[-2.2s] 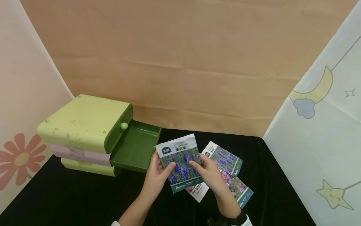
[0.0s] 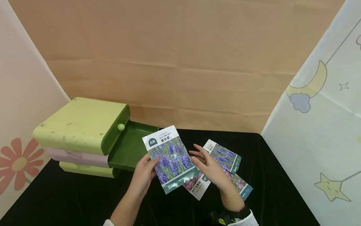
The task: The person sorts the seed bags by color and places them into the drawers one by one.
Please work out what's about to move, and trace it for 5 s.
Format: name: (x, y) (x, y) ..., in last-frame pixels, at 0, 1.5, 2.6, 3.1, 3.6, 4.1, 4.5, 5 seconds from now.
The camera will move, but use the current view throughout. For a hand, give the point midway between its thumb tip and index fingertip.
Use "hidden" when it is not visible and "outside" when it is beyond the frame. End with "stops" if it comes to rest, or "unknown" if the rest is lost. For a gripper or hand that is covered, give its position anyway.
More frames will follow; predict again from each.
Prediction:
purple lavender seed packet: (170, 159) (140, 142) (134, 142) stops
purple lavender seed packet: (223, 156) (223, 156) (220, 156) (221, 153) (227, 148) (221, 136) (198, 148) (186, 158)
left hand: (161, 155) (134, 149) (122, 149) (116, 145) (127, 143) (151, 140) (163, 145) (171, 152)
right hand: (195, 152) (229, 151) (227, 156) (230, 153) (239, 145) (234, 134) (211, 146) (198, 155)

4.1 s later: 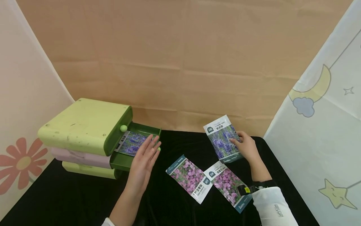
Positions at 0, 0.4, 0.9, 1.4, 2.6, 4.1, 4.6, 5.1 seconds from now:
purple lavender seed packet: (224, 139) (200, 150) (187, 160) (182, 165) (180, 166) (141, 143) (139, 143) (137, 144)
left hand: (153, 142) (165, 147) (173, 154) (176, 159) (173, 158) (129, 146) unknown
right hand: (236, 138) (213, 149) (200, 158) (195, 159) (195, 157) (171, 152) (164, 152) (159, 152)

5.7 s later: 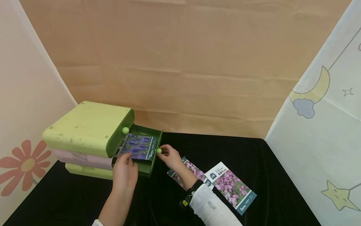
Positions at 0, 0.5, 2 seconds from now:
left hand: (122, 157) (136, 140) (108, 112)
right hand: (160, 153) (159, 153) (150, 150)

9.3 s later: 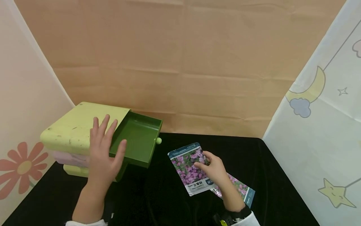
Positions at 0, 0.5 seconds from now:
left hand: (122, 132) (153, 155)

